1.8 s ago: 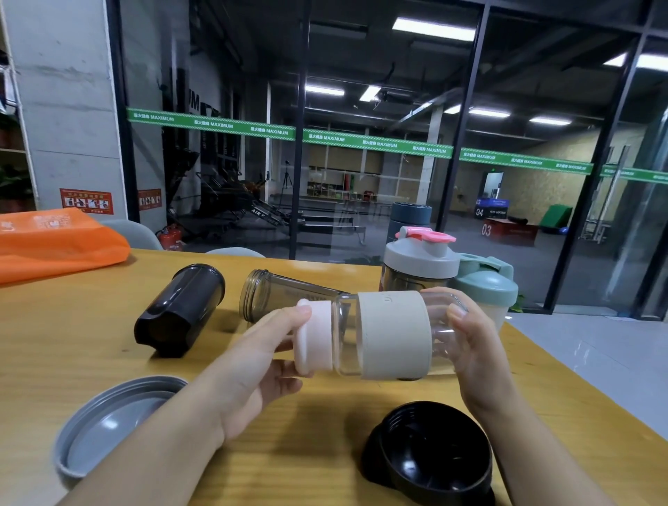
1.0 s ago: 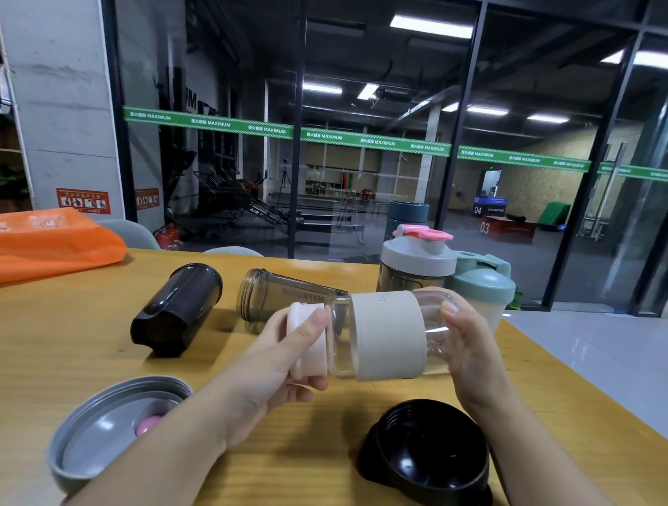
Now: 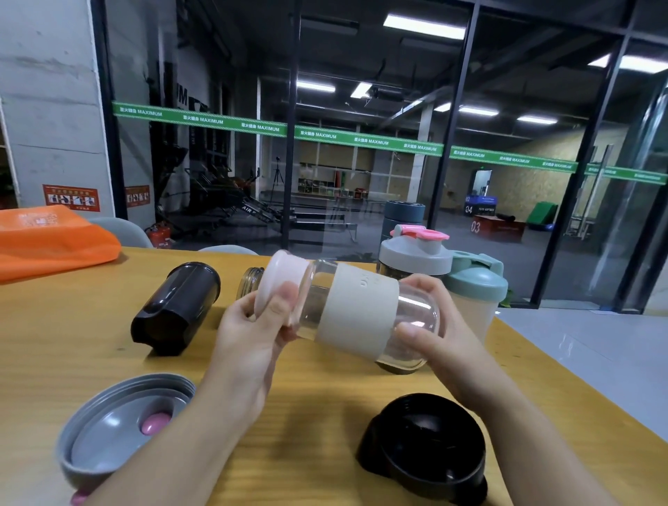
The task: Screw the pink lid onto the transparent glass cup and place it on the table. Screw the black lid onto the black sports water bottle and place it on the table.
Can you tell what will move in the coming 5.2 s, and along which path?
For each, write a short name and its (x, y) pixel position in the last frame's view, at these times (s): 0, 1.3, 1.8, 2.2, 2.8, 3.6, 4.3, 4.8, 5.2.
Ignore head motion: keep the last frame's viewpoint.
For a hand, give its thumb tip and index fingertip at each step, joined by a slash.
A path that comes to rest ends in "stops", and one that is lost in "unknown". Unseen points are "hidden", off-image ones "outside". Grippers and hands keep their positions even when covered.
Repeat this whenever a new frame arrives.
clear glass cup with beige sleeve: (360, 313) (321, 319) (301, 334) (311, 327) (302, 305) stops
pink round lid: (282, 286) (313, 242) (296, 262) (307, 260) stops
black sports bottle: (176, 307) (176, 307) (176, 307) (176, 307) (191, 289) (198, 268) (268, 231) (341, 328) (322, 366)
left hand: (305, 280)/(298, 295) (331, 247)/(296, 213) (315, 272)/(281, 238) (323, 269)/(279, 227) (215, 311)/(189, 271) (200, 291)/(188, 249) (271, 295)/(232, 240) (268, 346)/(286, 316) (250, 347)/(280, 353)
right hand: (393, 336)/(391, 286) (384, 315)/(384, 298) (390, 314)/(387, 303) (389, 317)/(386, 306) (390, 320)/(384, 311) (392, 318)/(382, 311) (408, 312)/(395, 306) (419, 333)/(413, 322) (483, 501)/(453, 397)

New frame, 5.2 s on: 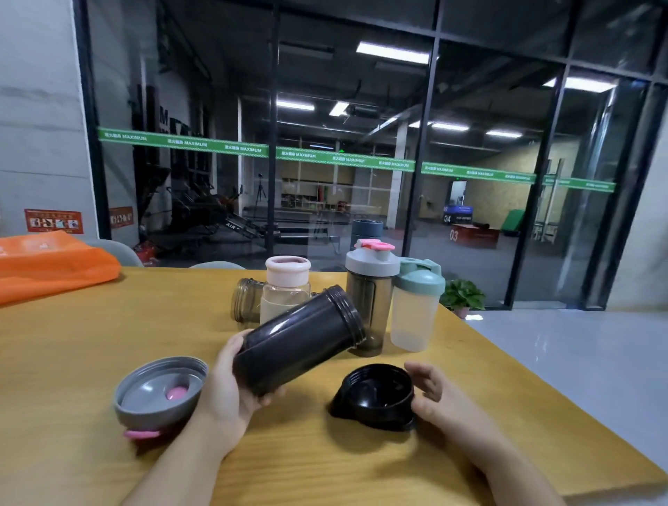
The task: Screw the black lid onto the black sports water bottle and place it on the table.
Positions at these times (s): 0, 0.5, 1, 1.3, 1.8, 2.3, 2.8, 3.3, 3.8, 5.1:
black bottle lid: (376, 395) (378, 390) (388, 337) (369, 326) (373, 337) (363, 347) (368, 351) (356, 334) (356, 337) (370, 337)
left hand: (247, 333)/(269, 336) (255, 325)/(275, 335) (257, 327)/(267, 324) (245, 327)/(268, 332) (281, 329)/(265, 319) (264, 327)/(260, 323) (271, 329)/(268, 323) (257, 323)/(264, 332) (261, 326)/(265, 330) (258, 320)/(280, 334)
right hand: (401, 414)/(397, 365) (383, 419)/(385, 390) (396, 344)/(396, 332) (381, 309)/(373, 297) (378, 323)/(375, 302) (364, 336)/(364, 319) (381, 319)/(369, 316) (358, 363)/(359, 304) (354, 358)/(360, 318) (370, 325)/(363, 323)

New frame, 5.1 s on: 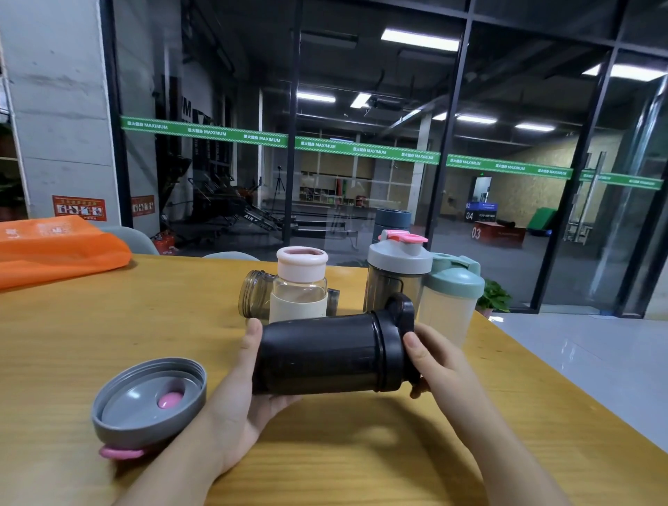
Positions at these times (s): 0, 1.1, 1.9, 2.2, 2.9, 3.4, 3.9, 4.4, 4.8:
black sports bottle: (318, 355) (328, 352) (333, 351) (344, 354) (337, 342) (345, 347) (353, 353) (341, 359) (341, 349)
black bottle lid: (397, 346) (404, 349) (406, 342) (416, 352) (411, 329) (420, 339) (426, 345) (413, 342) (413, 327)
left hand: (264, 321)/(290, 337) (273, 324)/(295, 325) (296, 348)/(300, 343) (295, 370)/(303, 323) (296, 334)/(311, 346) (308, 380)/(307, 339) (320, 390)/(312, 332) (301, 360)/(310, 350) (314, 378)/(306, 333)
right hand: (398, 332)/(388, 328) (413, 323)/(401, 337) (416, 327)/(411, 329) (426, 318)/(415, 350) (426, 316)/(414, 301) (436, 317)/(416, 324) (436, 313)/(420, 348) (426, 318)/(408, 337) (432, 315)/(408, 321)

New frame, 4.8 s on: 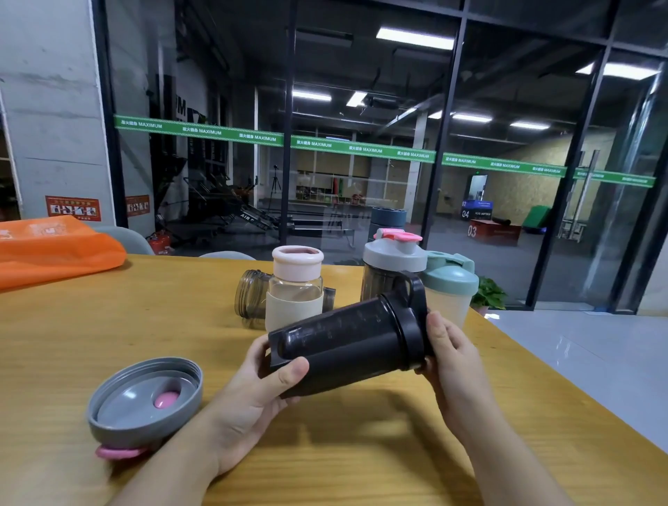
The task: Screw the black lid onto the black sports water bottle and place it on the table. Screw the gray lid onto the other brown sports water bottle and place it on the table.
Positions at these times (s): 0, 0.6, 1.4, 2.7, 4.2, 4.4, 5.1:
black sports bottle: (336, 347) (336, 339) (413, 356) (406, 344) (413, 352) stops
black bottle lid: (408, 324) (406, 308) (429, 291) (420, 292) stops
gray lid with pink cap: (145, 404) (145, 404) (145, 404) (145, 404) (266, 354) (243, 334) (165, 307)
left hand: (309, 376)/(301, 332) (314, 383)/(297, 330) (316, 380)/(318, 359) (271, 430)/(286, 383) (269, 367)/(268, 310) (265, 341)/(219, 300) (163, 297)/(170, 304)
right hand: (426, 312)/(403, 318) (364, 364)/(369, 337) (400, 336)/(440, 306) (396, 360)/(407, 349) (286, 344)/(265, 349) (254, 351)/(248, 352) (238, 315)/(247, 263)

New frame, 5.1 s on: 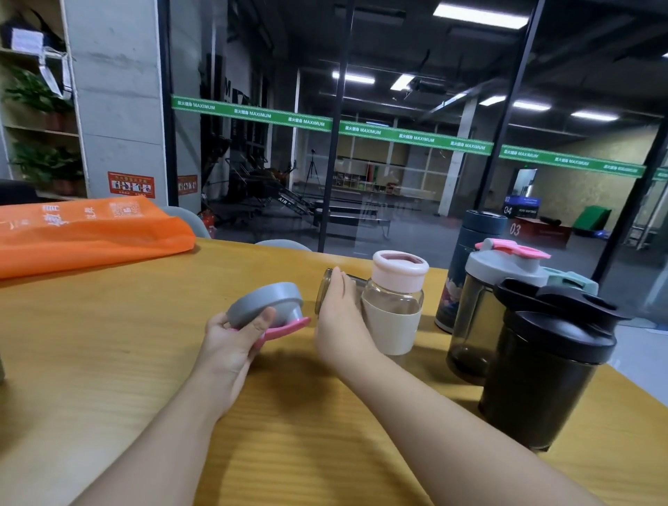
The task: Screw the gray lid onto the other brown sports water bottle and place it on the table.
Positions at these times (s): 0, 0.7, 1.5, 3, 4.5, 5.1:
gray lid with pink cap: (266, 309) (253, 300) (233, 305) (369, 386) (310, 379) (324, 391)
translucent brown sports bottle: (353, 289) (340, 278) (306, 254) (471, 430) (395, 382) (407, 390)
left hand: (272, 302)/(262, 302) (239, 287)/(246, 292) (195, 279)/(223, 287) (397, 404)/(370, 322) (344, 398)/(318, 311) (353, 399)/(329, 317)
right hand: (330, 320)/(339, 265) (328, 304)/(320, 256) (302, 281)/(329, 219) (404, 453)/(429, 323) (455, 365)/(462, 334) (451, 378)/(440, 369)

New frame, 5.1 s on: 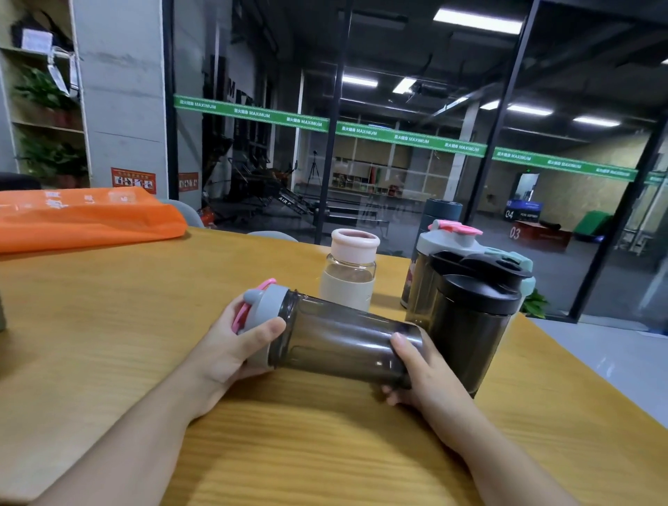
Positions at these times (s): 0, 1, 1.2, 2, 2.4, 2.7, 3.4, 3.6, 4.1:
translucent brown sports bottle: (348, 341) (342, 345) (343, 345) (336, 340) (343, 341) (336, 335) (341, 342) (345, 344) (333, 333)
left hand: (283, 327)/(279, 275) (269, 308)/(277, 280) (268, 311)/(277, 281) (262, 302)/(272, 283) (266, 306)/(276, 281) (258, 298)/(272, 285) (265, 303)/(273, 279) (265, 310)/(275, 279) (252, 294)/(266, 280)
right hand: (384, 330)/(383, 328) (393, 341)/(371, 350) (397, 328)/(373, 351) (398, 326)/(377, 336) (405, 321)/(368, 358) (383, 344)/(390, 304) (402, 330)/(385, 357) (406, 329)/(373, 372) (374, 361)/(390, 303)

